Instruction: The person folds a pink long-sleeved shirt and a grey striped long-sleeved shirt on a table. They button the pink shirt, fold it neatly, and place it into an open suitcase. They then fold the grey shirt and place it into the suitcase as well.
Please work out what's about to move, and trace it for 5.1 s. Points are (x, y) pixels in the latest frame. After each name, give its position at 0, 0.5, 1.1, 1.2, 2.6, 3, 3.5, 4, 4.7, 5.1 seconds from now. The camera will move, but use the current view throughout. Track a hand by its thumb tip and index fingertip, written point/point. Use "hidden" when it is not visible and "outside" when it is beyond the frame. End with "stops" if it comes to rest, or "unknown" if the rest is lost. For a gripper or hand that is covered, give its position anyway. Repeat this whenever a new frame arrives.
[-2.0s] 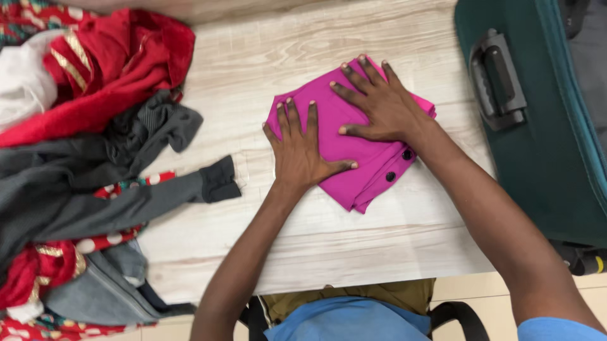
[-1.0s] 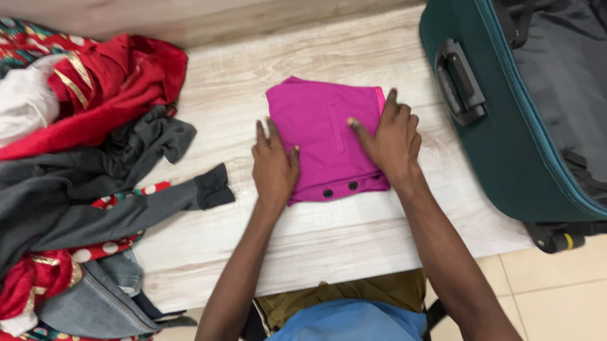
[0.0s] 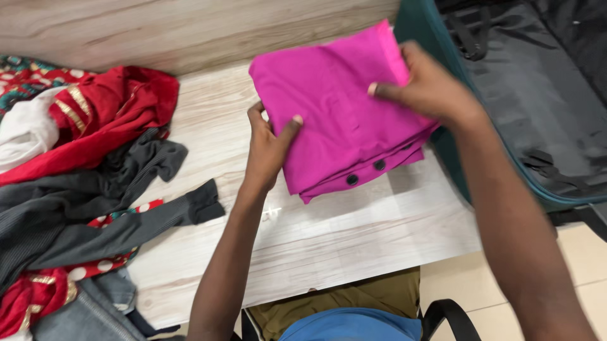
folded pink shirt: (341, 112) (519, 40) (559, 31) (554, 33) (516, 54) (526, 43) (520, 51) (474, 54) stops
grey striped long-sleeved shirt: (62, 213) (62, 213) (62, 213) (62, 213) (62, 213) (62, 213) (62, 213) (62, 213) (62, 213) (26, 176)
left hand: (298, 118)/(272, 103) (446, 30)/(405, 6) (500, 30)/outside (495, 37)/(464, 7) (486, 74)/(482, 58) (487, 120)/(490, 115) (510, 60)/(520, 32) (345, 71)/(340, 34) (203, 165)/(176, 152) (216, 164)/(205, 161)
right hand: (367, 90)/(385, 60) (536, 3)/(536, 1) (580, 3)/outside (581, 6)/outside (492, 52)/(502, 10) (482, 52)/(498, 8) (495, 30)/outside unknown

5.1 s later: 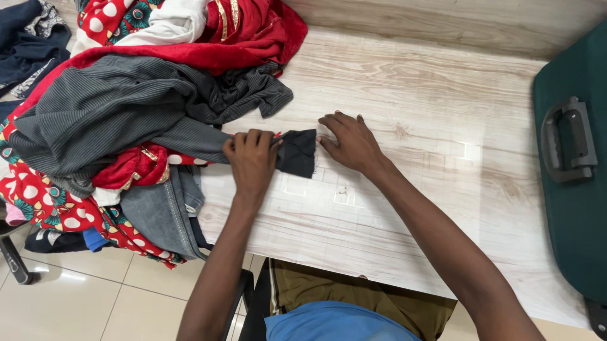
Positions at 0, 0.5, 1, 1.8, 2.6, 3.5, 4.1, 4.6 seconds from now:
grey striped long-sleeved shirt: (123, 109) (92, 144) (140, 146) (369, 133) (364, 118) (354, 205) (341, 139) (339, 155)
left hand: (280, 143)/(271, 137) (178, 137)/(163, 128) (171, 146)/(165, 126) (370, 157)/(352, 115) (265, 69)/(281, 64) (334, 169)/(332, 158) (290, 120)/(295, 113) (323, 138)/(322, 125)
right hand: (321, 141)/(323, 122) (303, 149)/(301, 134) (295, 156)/(293, 136) (418, 119)/(433, 97) (437, 102)/(440, 78) (403, 158)/(409, 131) (394, 159)/(404, 133) (411, 126)/(411, 124)

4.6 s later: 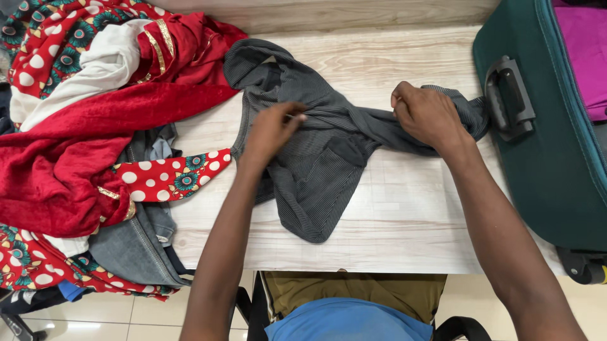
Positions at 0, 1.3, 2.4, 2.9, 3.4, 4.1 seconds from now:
grey striped long-sleeved shirt: (322, 137) (320, 140) (332, 120) (335, 120) (338, 120) (346, 120)
left hand: (307, 123)/(306, 111) (292, 113)/(282, 112) (304, 82)/(291, 73) (319, 84)/(300, 53) (304, 91)/(278, 72) (350, 125)/(329, 123)
right hand: (396, 104)/(396, 103) (410, 132)/(422, 107) (398, 100)/(411, 76) (405, 106)/(431, 79) (406, 68)/(425, 35) (413, 156)/(428, 133)

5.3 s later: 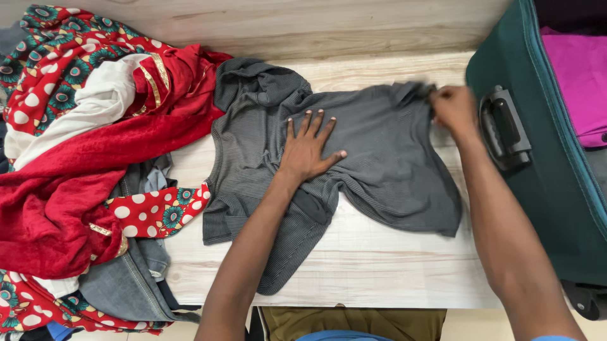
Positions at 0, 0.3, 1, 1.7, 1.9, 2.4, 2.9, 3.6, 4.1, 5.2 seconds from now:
grey striped long-sleeved shirt: (327, 161) (333, 155) (334, 150) (338, 155) (339, 154) (336, 142) (330, 146) (330, 162) (329, 168) (335, 156)
left hand: (347, 154)/(333, 118) (348, 144)/(335, 115) (311, 127)/(284, 98) (246, 90)/(241, 84) (257, 89)/(246, 65) (226, 45)/(222, 22) (222, 32)/(223, 14) (269, 159)/(267, 143) (251, 127)/(251, 114) (268, 140)/(259, 101)
right hand: (427, 99)/(432, 94) (412, 104)/(419, 89) (379, 149)/(396, 109) (428, 103)/(425, 80) (432, 109)/(421, 86) (455, 67)/(466, 44) (428, 100)/(426, 83) (438, 122)/(441, 93) (448, 130)/(454, 106) (450, 103)/(453, 80)

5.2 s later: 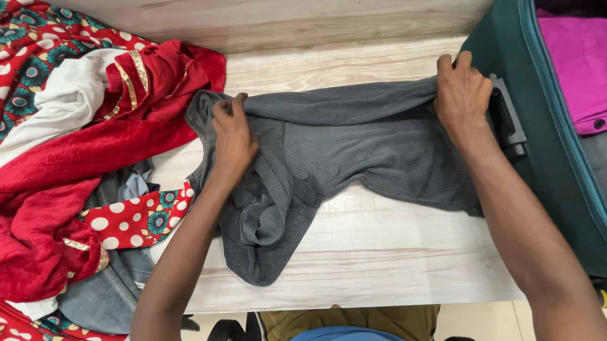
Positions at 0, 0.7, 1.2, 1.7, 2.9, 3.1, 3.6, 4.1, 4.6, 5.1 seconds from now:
grey striped long-sleeved shirt: (327, 152) (326, 146) (329, 146) (313, 162) (320, 140) (320, 140) (319, 148) (325, 147) (322, 143) (316, 145)
left hand: (256, 137)/(244, 95) (187, 139)/(197, 129) (303, 153)/(271, 114) (256, 153)/(241, 129) (250, 115)/(235, 86) (252, 123)/(234, 92) (248, 156)/(232, 140) (256, 184)/(254, 158) (279, 143)/(268, 100) (254, 137)/(255, 116)
right hand: (446, 92)/(449, 68) (442, 122)/(443, 90) (432, 115)/(447, 85) (434, 128)/(435, 107) (410, 115)/(422, 91) (432, 105)/(431, 97) (417, 143)/(426, 130) (345, 181)/(347, 134) (328, 117)/(334, 105) (352, 144)/(349, 115)

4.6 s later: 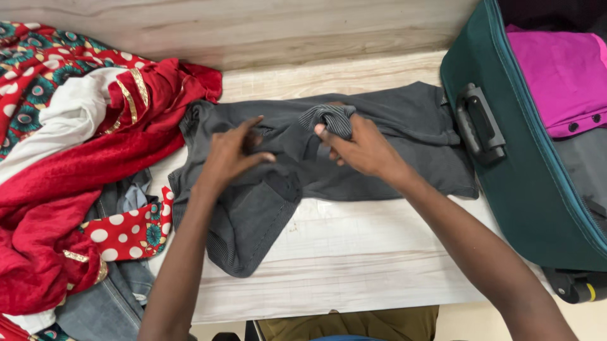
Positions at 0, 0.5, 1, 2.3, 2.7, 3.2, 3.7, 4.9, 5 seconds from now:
left hand: (273, 158)/(261, 119) (250, 154)/(250, 134) (246, 154)/(238, 144) (198, 158)/(191, 154) (205, 132)/(191, 133) (253, 153)/(236, 142) (273, 223)/(260, 192) (215, 252)/(209, 221) (207, 248)/(205, 220)
right hand: (317, 131)/(323, 121) (342, 157)/(337, 130) (319, 183)/(330, 151) (397, 98)/(396, 94) (407, 96)/(423, 111) (396, 129)/(411, 111) (390, 199)/(394, 191) (436, 193)/(427, 188) (437, 185)/(426, 175)

